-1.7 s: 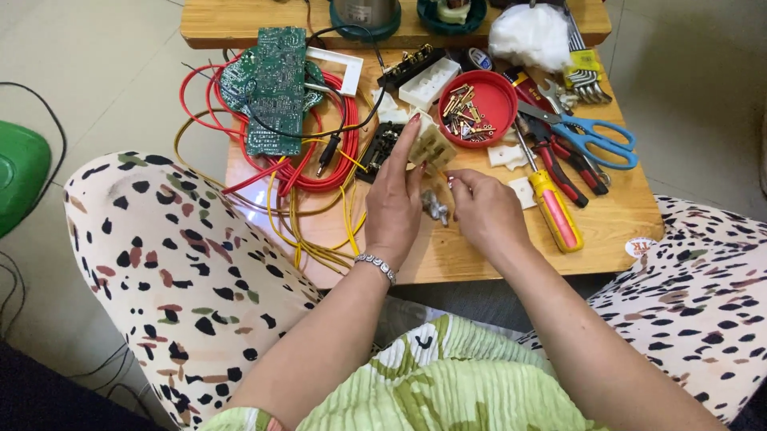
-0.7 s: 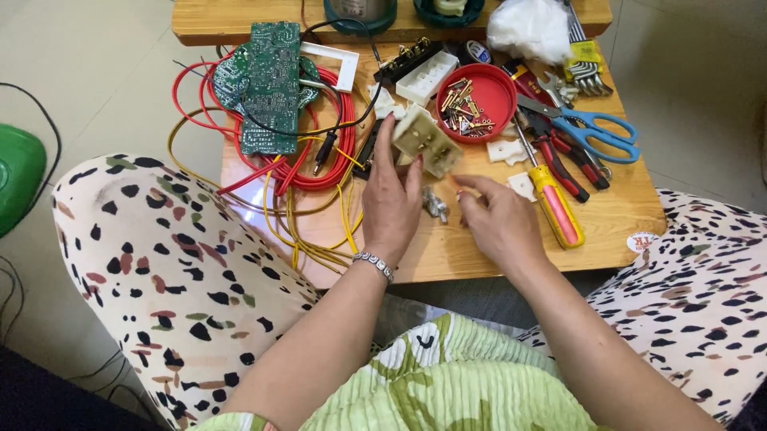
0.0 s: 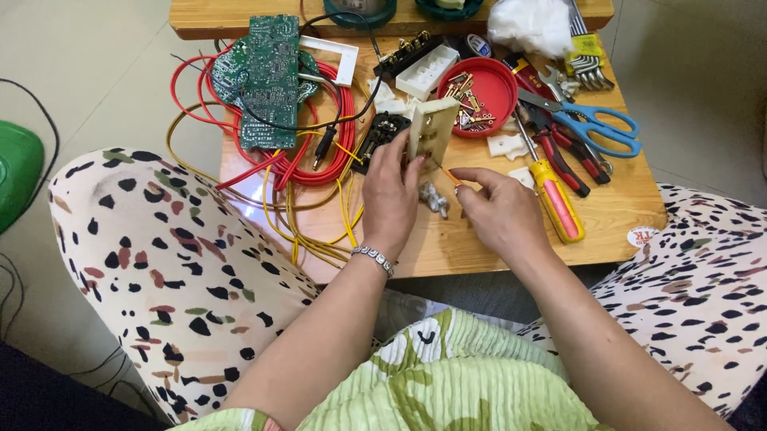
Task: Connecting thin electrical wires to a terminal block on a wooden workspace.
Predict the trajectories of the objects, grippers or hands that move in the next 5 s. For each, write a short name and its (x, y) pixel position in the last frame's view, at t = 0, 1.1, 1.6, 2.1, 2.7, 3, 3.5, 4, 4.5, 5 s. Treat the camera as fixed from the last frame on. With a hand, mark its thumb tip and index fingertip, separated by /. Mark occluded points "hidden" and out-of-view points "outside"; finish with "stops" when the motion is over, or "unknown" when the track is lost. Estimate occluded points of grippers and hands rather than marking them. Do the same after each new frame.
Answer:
cream plastic socket housing with brass terminals: (433, 132) (433, 136) (433, 135) (437, 138) (439, 140) (438, 144) (439, 137) (437, 140) (441, 142) (444, 144)
left hand: (421, 162)/(409, 130) (428, 175)/(413, 131) (427, 176)/(412, 135) (422, 173)/(411, 129) (425, 172)/(414, 133) (422, 174)/(413, 137) (431, 178)/(420, 152) (437, 181)/(419, 162) stops

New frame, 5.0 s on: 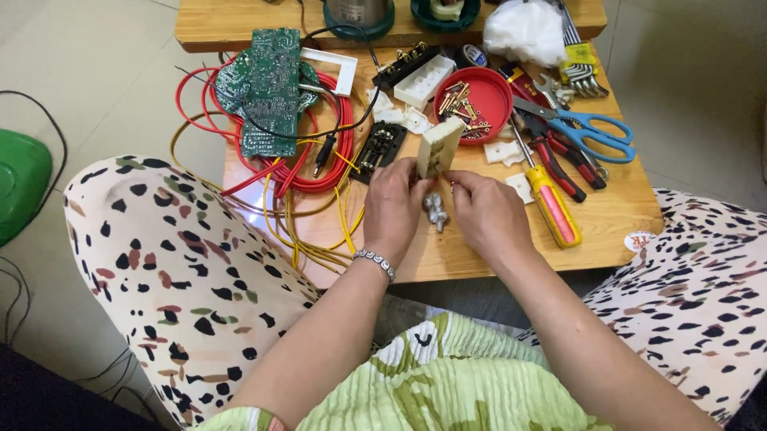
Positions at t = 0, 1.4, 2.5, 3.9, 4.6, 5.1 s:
left hand: (428, 187)/(417, 167) (427, 186)/(415, 165) (416, 173)/(403, 134) (434, 183)/(433, 156) stops

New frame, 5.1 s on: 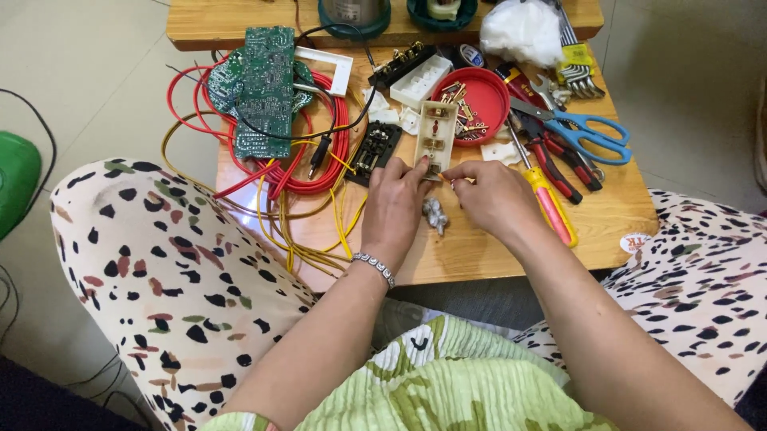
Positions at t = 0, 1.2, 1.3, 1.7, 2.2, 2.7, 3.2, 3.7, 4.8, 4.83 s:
left hand: (434, 186)/(429, 160) (433, 185)/(432, 160) (432, 185)/(431, 159) (435, 187)/(432, 161) (425, 172)/(402, 133) (429, 174)/(425, 162) (421, 172)/(411, 159) (427, 174)/(417, 160) stops

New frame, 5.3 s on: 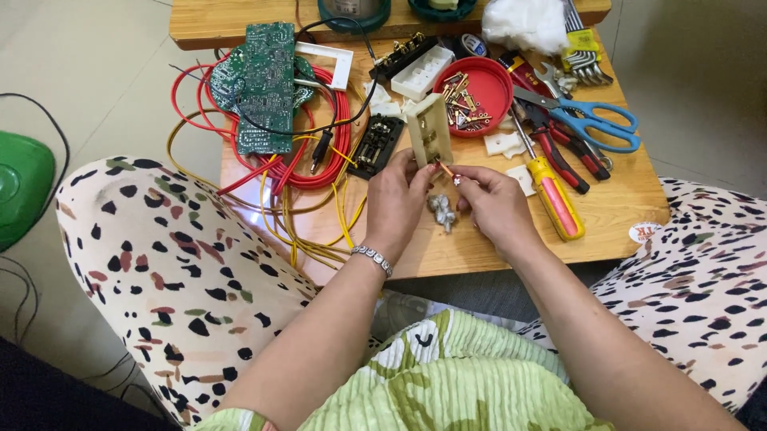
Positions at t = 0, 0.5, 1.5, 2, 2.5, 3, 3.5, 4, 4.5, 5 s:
left hand: (432, 169)/(422, 155) (423, 164)/(414, 147) (416, 161)/(407, 139) (421, 161)/(411, 150) (415, 157)/(407, 149) (419, 160)/(410, 148) (421, 162)/(410, 150) (426, 163)/(413, 152) (419, 160)/(412, 147) (425, 161)/(415, 150)
right hand: (461, 183)/(453, 171) (463, 184)/(456, 173) (450, 191)/(443, 181) stops

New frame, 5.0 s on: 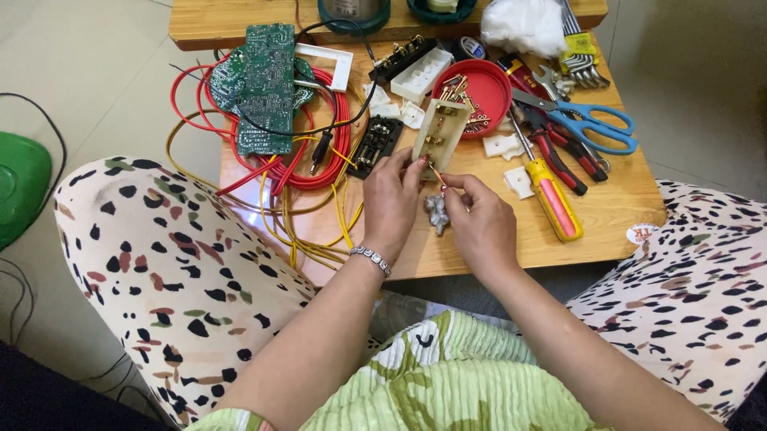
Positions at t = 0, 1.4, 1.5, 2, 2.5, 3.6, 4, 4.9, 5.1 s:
cream plastic socket housing with brass terminals: (439, 138) (445, 138) (443, 138) (447, 140) (442, 135) (447, 140) (420, 124) (437, 136) (439, 135)
left hand: (425, 161)/(415, 151) (438, 171)/(425, 160) (437, 168)/(425, 158) (440, 172)/(425, 160) (434, 163)/(423, 157) (436, 169)/(421, 158) (413, 150)/(404, 144) (418, 151)/(415, 141) (425, 156)/(417, 144)

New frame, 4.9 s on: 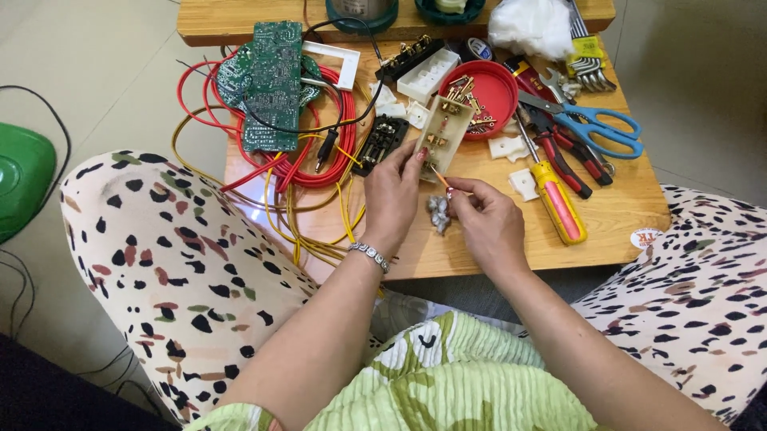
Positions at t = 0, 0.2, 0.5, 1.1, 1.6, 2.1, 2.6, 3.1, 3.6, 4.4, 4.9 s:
left hand: (423, 154)/(420, 143) (429, 159)/(421, 147) (436, 162)/(426, 148) (440, 171)/(426, 156) (439, 176)/(428, 160) (429, 169)/(415, 143) (432, 175)/(423, 145) stops
right hand: (452, 199)/(446, 184) (453, 199)/(447, 185) (455, 197)/(447, 184) (457, 196)/(449, 182) (457, 195)/(448, 181) (458, 194)/(449, 180) (460, 192)/(449, 180) (465, 186)/(456, 178) (467, 185)/(457, 178) (462, 187)/(453, 176) (455, 194)/(448, 179)

